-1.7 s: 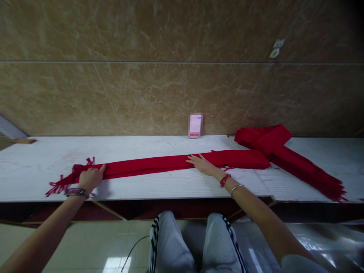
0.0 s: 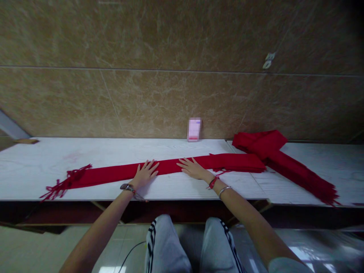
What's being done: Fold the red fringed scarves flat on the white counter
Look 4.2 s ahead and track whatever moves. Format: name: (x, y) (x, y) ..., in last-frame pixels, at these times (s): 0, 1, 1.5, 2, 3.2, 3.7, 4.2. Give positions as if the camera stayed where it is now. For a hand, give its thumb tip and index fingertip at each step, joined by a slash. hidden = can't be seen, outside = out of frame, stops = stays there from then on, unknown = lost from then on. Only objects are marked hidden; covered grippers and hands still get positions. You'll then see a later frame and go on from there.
left hand: (156, 171)/(158, 163) (137, 166)/(134, 159) (112, 166)/(104, 162) (88, 165)/(81, 164) (97, 175)/(108, 163) (125, 169)/(127, 160) (138, 164)/(138, 157)
right hand: (182, 170)/(176, 164) (172, 171)/(168, 162) (166, 173)/(163, 166) (149, 173)/(146, 167) (158, 171)/(148, 169) (152, 176)/(146, 170) (196, 166)/(195, 158)

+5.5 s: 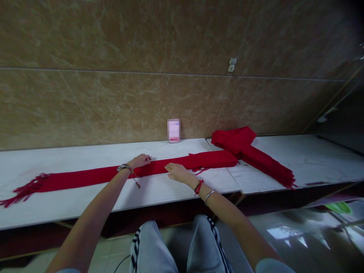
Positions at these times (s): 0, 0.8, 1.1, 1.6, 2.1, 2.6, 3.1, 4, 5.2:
red fringed scarf: (151, 168) (146, 169) (150, 160) (201, 145) (208, 156) (189, 158) (179, 161) (178, 162) (173, 165)
left hand: (150, 162)/(151, 160) (153, 163)/(150, 164) (155, 156)/(156, 157) (207, 129)/(206, 124) (208, 163)/(211, 153) (180, 163)/(190, 156) (184, 162)/(188, 157) (187, 159)/(194, 151) (194, 163)/(193, 155)
right hand: (168, 175)/(165, 168) (156, 170)/(154, 167) (159, 164)/(151, 158) (220, 137)/(208, 133) (232, 155)/(226, 149) (215, 155)/(208, 149) (216, 162)/(210, 156) (215, 154)/(212, 149) (205, 159)/(204, 153)

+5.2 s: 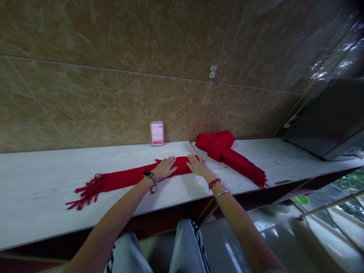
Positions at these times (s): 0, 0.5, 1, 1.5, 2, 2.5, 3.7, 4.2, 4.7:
left hand: (177, 168)/(177, 159) (172, 166)/(172, 157) (125, 187)/(130, 177) (118, 182)/(129, 172) (112, 184)/(118, 173) (101, 186)/(108, 181) (94, 178)/(104, 176) (96, 186)/(105, 183) (94, 190)/(103, 185)
right hand: (188, 164)/(187, 157) (186, 163)/(185, 157) (147, 182)/(141, 179) (149, 176)/(145, 171) (146, 181)/(138, 178) (130, 186)/(125, 179) stops

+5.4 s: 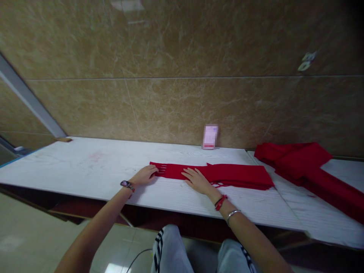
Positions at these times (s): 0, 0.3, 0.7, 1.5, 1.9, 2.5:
left hand: (154, 176)/(159, 174) (142, 171)/(144, 172) (144, 174)/(145, 175) (185, 168)/(184, 167) (172, 166)/(170, 165) (169, 164)/(168, 164)
right hand: (186, 181)/(182, 174) (186, 181)/(182, 174) (186, 181)/(182, 174) (197, 178)/(193, 175) (183, 179)/(180, 177) (174, 176)/(171, 174)

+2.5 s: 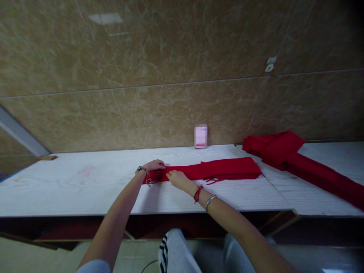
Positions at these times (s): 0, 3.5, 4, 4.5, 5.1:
red fringed scarf: (199, 171) (232, 165) (220, 166) stops
left hand: (165, 168)/(164, 169) (213, 172)/(223, 164) (203, 173)/(209, 166) (211, 168)/(215, 168) (206, 172)/(212, 171)
right hand: (171, 179)/(168, 177) (274, 159)/(271, 155) (266, 169)/(259, 166) (241, 169)/(237, 167) (245, 171)/(236, 168)

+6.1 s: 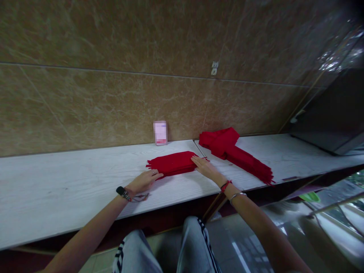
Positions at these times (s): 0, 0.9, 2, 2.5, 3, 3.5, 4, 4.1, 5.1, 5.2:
red fringed scarf: (175, 163) (163, 165) (156, 167) (131, 172) (134, 172) (135, 171) (132, 172) stops
left hand: (155, 179)/(163, 176) (153, 176)/(152, 158) (112, 177)/(122, 169) (47, 189)/(60, 182) (121, 178)/(128, 177) (126, 179)/(132, 177) (119, 181)/(131, 177) (119, 182)/(131, 178) (155, 173)/(158, 166) (153, 174)/(157, 167)
right hand: (199, 166)/(191, 160) (182, 163)/(174, 158) (205, 163)/(196, 160) (202, 165)/(192, 163) (179, 171)/(173, 169) (184, 169)/(178, 167) (187, 169)/(179, 166) (188, 170)/(179, 167) (204, 170)/(192, 167) (208, 170)/(196, 167)

